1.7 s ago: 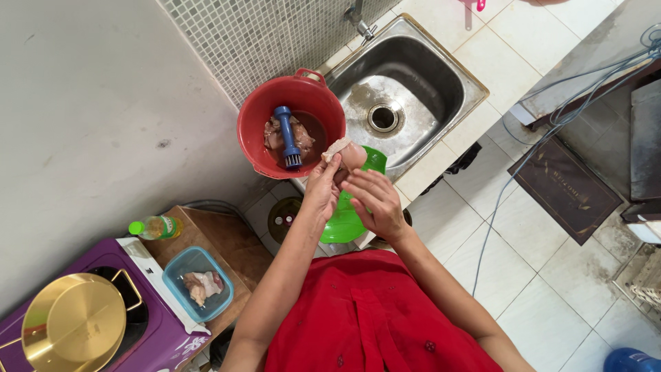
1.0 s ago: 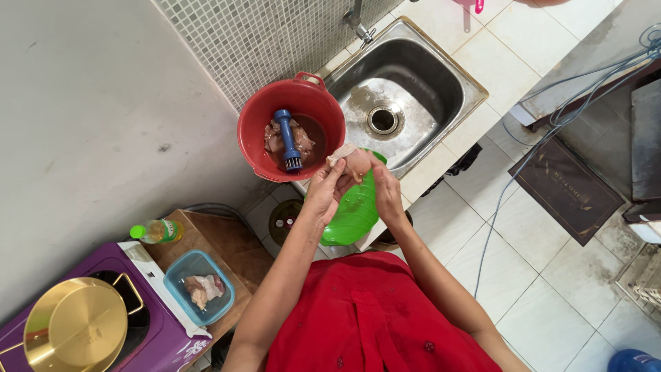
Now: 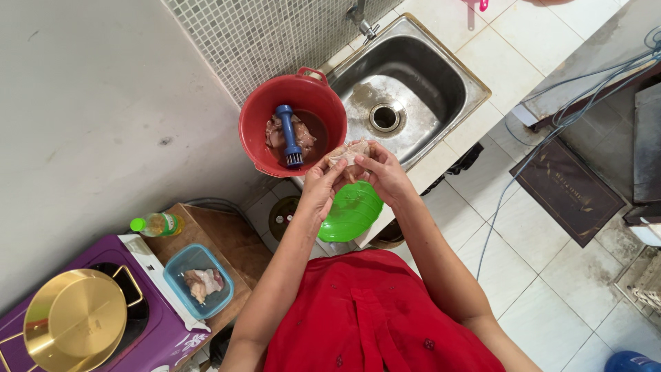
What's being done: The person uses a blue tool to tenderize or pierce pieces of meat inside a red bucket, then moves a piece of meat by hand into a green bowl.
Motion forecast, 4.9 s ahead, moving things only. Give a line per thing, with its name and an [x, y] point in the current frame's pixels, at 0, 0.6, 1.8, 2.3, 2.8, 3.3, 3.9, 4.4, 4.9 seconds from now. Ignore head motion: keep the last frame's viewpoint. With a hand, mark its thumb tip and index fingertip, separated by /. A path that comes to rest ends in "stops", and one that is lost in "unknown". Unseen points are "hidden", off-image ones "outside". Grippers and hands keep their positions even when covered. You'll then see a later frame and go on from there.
raw chicken piece: [349, 159] [351, 162] [354, 166] [348, 174] [340, 184] [340, 185] [335, 184] [341, 182] [342, 185]
left hand: [344, 160]/[346, 152] [347, 161]/[349, 151] [338, 160]/[350, 155] [343, 178]/[343, 172] [336, 183]/[335, 183] [333, 183]/[332, 184] [352, 216]/[337, 185] [353, 218]/[337, 183] [334, 201]/[333, 197]
right hand: [358, 155]/[354, 144] [361, 150]/[362, 146] [366, 152]/[358, 149] [361, 161]/[356, 157] [345, 172]/[345, 172] [345, 176]/[345, 174] [341, 191]/[342, 169] [342, 204]/[348, 177] [340, 194]/[339, 189]

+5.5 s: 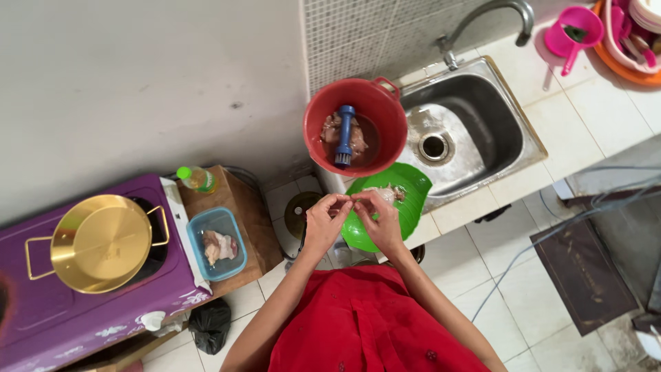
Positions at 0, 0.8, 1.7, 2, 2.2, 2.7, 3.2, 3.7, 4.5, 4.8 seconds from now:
blue meat tenderizer: [344, 135] [342, 127] [369, 125] [403, 156] [415, 180] [401, 190] [395, 192] [402, 188] stops
left hand: [350, 203]/[349, 199] [318, 167]/[319, 166] [331, 167]/[333, 166] [363, 179]/[366, 176] [381, 182]/[383, 180] [403, 186]/[403, 175] [398, 192]/[398, 178] [410, 198]/[408, 174] stops
right hand: [355, 204]/[356, 197] [334, 122]/[349, 122] [369, 122]/[373, 115] [397, 160]/[404, 142] [406, 182]/[417, 171] [389, 196]/[397, 187] [385, 199]/[391, 189] [393, 196]/[398, 185] [391, 197]/[398, 187] [397, 200]/[403, 188]

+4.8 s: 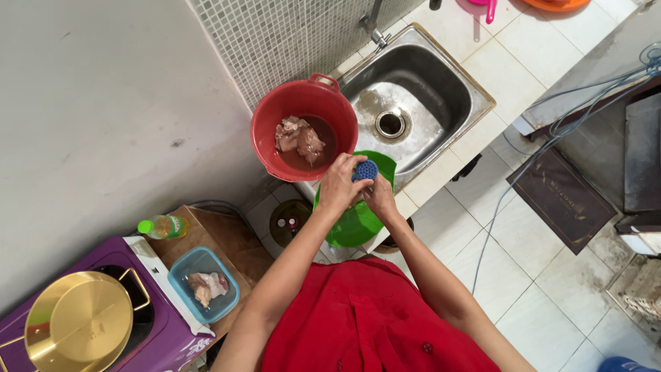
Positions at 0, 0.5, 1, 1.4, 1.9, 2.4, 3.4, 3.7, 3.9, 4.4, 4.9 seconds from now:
blue meat tenderizer: [365, 173] [374, 169] [378, 171] [380, 168] [381, 168] [377, 175] [369, 184] [366, 182] [361, 187] [355, 185] [352, 193]
left hand: [371, 184]/[364, 158] [380, 181]/[375, 155] [384, 183]/[379, 156] [385, 180]/[382, 155] [386, 180]/[384, 154] [381, 188]/[378, 161] [375, 197]/[370, 169] [372, 196]/[367, 168] [368, 200]/[361, 173] [361, 200]/[353, 172] [357, 207]/[351, 180]
right hand: [362, 185]/[364, 173] [367, 179]/[372, 170] [372, 181]/[374, 171] [373, 178]/[379, 169] [377, 179]/[380, 168] [372, 187]/[374, 176] [365, 194]/[366, 181] [362, 194]/[363, 182] [356, 198]/[359, 184] [351, 198]/[353, 185] [348, 203]/[351, 191]

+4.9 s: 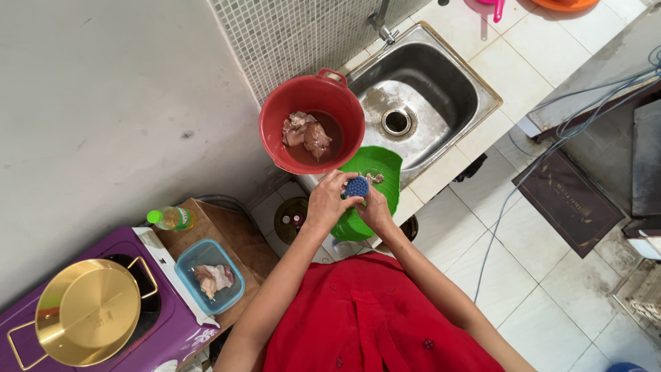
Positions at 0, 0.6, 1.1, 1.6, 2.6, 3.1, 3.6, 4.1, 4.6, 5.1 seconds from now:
blue meat tenderizer: [356, 188] [353, 177] [351, 175] [347, 177] [359, 170] [365, 173] [366, 170] [377, 174] [386, 167] [388, 169]
left hand: [362, 201]/[356, 175] [359, 190]/[351, 163] [355, 188]/[348, 162] [352, 190]/[345, 164] [364, 181]/[359, 156] [370, 186]/[365, 160] [371, 183]/[365, 157] [380, 186]/[377, 160] [388, 180]/[387, 154] [390, 179]/[390, 154]
right hand: [353, 199]/[355, 187] [351, 190]/[353, 178] [349, 188]/[350, 176] [346, 190]/[347, 176] [355, 181]/[359, 172] [360, 184]/[365, 171] [361, 181]/[365, 170] [372, 184]/[377, 173] [380, 178]/[384, 169] [382, 178]/[387, 170]

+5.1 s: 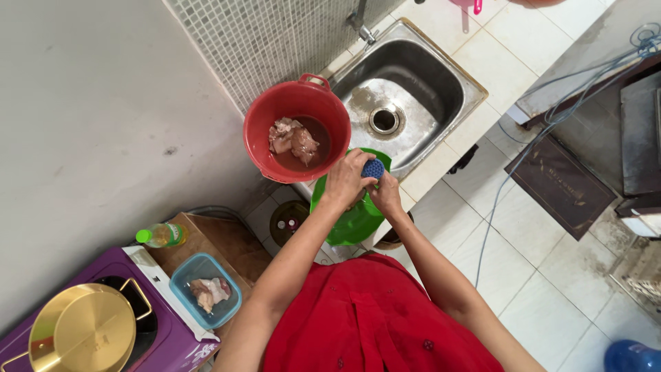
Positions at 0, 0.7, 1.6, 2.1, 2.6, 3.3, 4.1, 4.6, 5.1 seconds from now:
blue meat tenderizer: [373, 170] [375, 179] [373, 186] [371, 191] [368, 189] [365, 192] [356, 192] [351, 195] [346, 194]
left hand: [375, 182]/[373, 156] [377, 191]/[375, 164] [376, 199]/[373, 173] [373, 205]/[369, 178] [370, 203]/[367, 176] [367, 207]/[363, 179] [360, 205]/[354, 178] [356, 208]/[349, 181] [350, 207]/[343, 181]
right hand: [368, 180]/[373, 171] [370, 190]/[373, 182] [369, 195]/[371, 186] [366, 200]/[369, 191] [362, 198]/[365, 188] [361, 201]/[363, 190] [350, 202]/[354, 191] [345, 204]/[349, 193] [345, 206]/[345, 191]

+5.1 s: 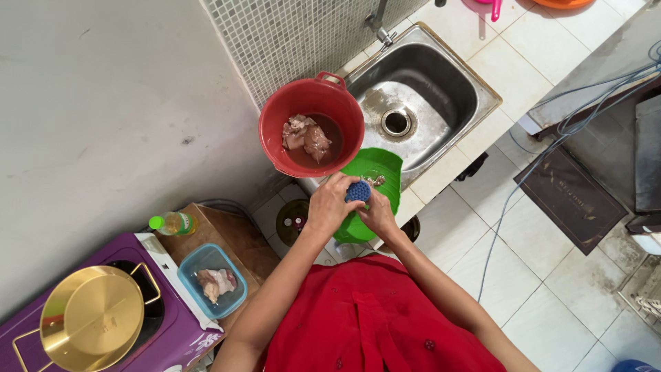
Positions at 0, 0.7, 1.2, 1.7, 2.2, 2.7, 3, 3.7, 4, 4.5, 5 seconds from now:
blue meat tenderizer: [358, 192] [352, 195] [354, 181] [354, 175] [355, 177] [366, 170] [368, 174] [367, 179] [367, 179] [380, 174] [382, 173]
left hand: [362, 205]/[357, 179] [357, 206]/[351, 182] [357, 193]/[352, 168] [359, 187]/[353, 163] [359, 189]/[354, 164] [370, 182]/[366, 156] [371, 186]/[367, 160] [371, 191]/[367, 166] [371, 190]/[367, 165] [383, 186]/[380, 160] [384, 186]/[383, 159]
right hand: [355, 204]/[357, 190] [350, 204]/[352, 189] [351, 192]/[353, 181] [351, 187]/[354, 175] [352, 186]/[354, 172] [364, 179]/[367, 169] [363, 183]/[367, 174] [364, 190]/[367, 179] [365, 190]/[368, 179] [375, 184]/[378, 172] [376, 181]/[381, 174]

